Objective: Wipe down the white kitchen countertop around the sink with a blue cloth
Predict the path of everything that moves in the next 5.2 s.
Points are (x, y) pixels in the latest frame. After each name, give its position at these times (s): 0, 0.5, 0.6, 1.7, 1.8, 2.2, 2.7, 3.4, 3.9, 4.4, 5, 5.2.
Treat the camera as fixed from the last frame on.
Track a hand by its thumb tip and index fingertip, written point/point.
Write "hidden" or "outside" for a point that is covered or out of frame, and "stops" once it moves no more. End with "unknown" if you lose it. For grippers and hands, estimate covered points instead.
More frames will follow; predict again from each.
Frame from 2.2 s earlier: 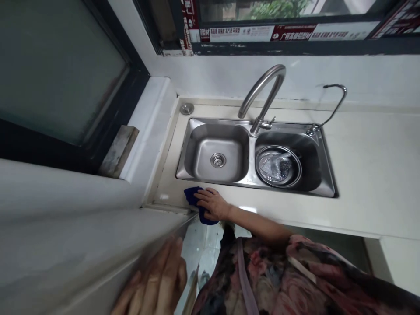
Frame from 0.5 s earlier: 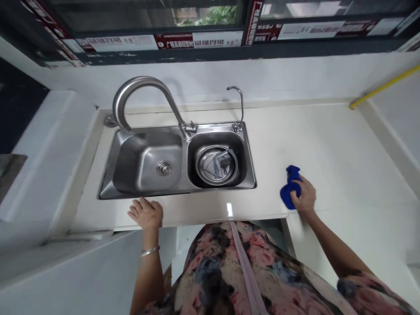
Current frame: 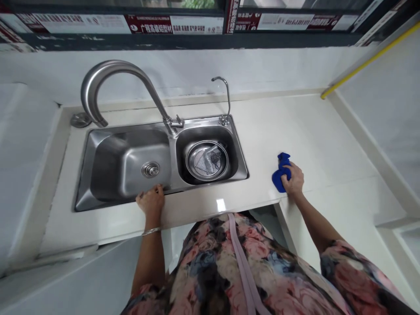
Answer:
blue cloth: (282, 172) (283, 172) (283, 172) (275, 187) (276, 187) (276, 187) (275, 187) (241, 192) (291, 181) (276, 147) (237, 147) (241, 161)
left hand: (158, 187)/(158, 190) (158, 186)/(159, 186) (162, 186)/(163, 183) (231, 194)/(232, 180) (229, 191)/(229, 180) (208, 180)/(210, 177) (215, 185)/(215, 183) stops
right hand: (283, 175)/(283, 167) (283, 174)/(283, 166) (283, 174)/(283, 166) (276, 188)/(280, 181) (276, 188)/(280, 181) (276, 189)/(280, 181) (276, 188)/(280, 181) (245, 201)/(240, 190) (291, 184)/(294, 176) (273, 148)/(279, 143) (236, 153)/(235, 144) (241, 167)/(240, 158)

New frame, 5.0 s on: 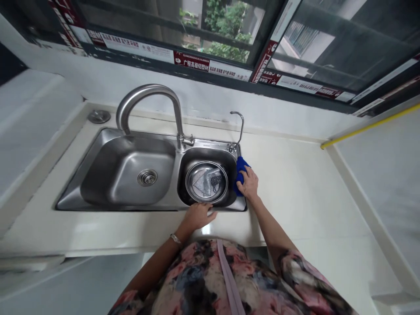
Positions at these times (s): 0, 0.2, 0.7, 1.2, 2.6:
blue cloth: (241, 175) (242, 191) (284, 219) (290, 188) (263, 214)
left hand: (214, 212)/(212, 208) (214, 212)/(211, 209) (181, 209)/(179, 197) (170, 214)/(165, 203) (170, 214)/(165, 204)
right hand: (238, 181)/(239, 172) (241, 196)/(241, 187) (284, 225)/(286, 216) (287, 188)/(295, 187) (265, 222)/(264, 211)

